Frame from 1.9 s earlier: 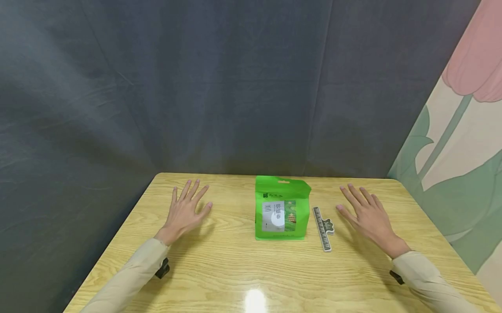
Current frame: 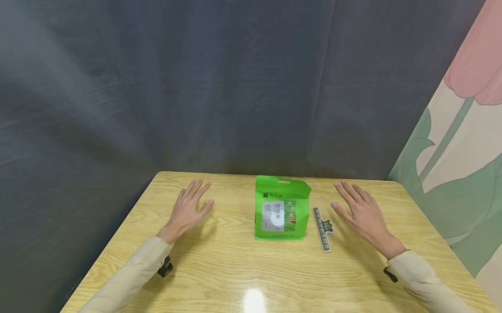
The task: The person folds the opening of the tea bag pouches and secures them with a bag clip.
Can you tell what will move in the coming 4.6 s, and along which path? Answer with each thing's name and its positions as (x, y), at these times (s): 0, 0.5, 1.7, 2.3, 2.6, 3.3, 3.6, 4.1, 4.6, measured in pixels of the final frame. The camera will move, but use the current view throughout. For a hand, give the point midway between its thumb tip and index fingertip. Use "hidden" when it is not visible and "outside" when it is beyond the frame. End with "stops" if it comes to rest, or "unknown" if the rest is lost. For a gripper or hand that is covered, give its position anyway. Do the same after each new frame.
right hand: (340, 195) (338, 194) (334, 192) (332, 191) (331, 191) (326, 190) (323, 190) stops

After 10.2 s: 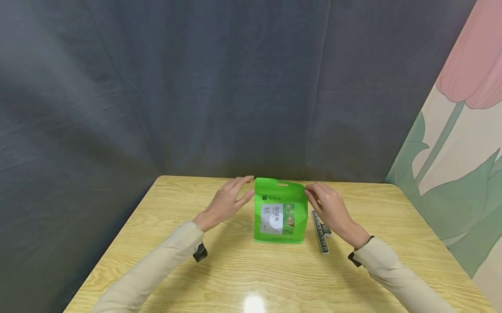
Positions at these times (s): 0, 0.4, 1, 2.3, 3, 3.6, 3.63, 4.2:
left hand: (259, 185) (263, 182) (268, 181) (270, 182) (270, 182) (276, 184) (276, 184) (283, 184)

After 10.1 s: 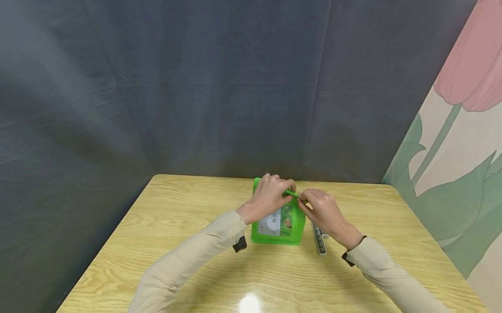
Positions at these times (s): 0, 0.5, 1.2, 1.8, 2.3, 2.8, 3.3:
left hand: (300, 194) (298, 193) (297, 194) (297, 193) (297, 194) (290, 194) (285, 197)

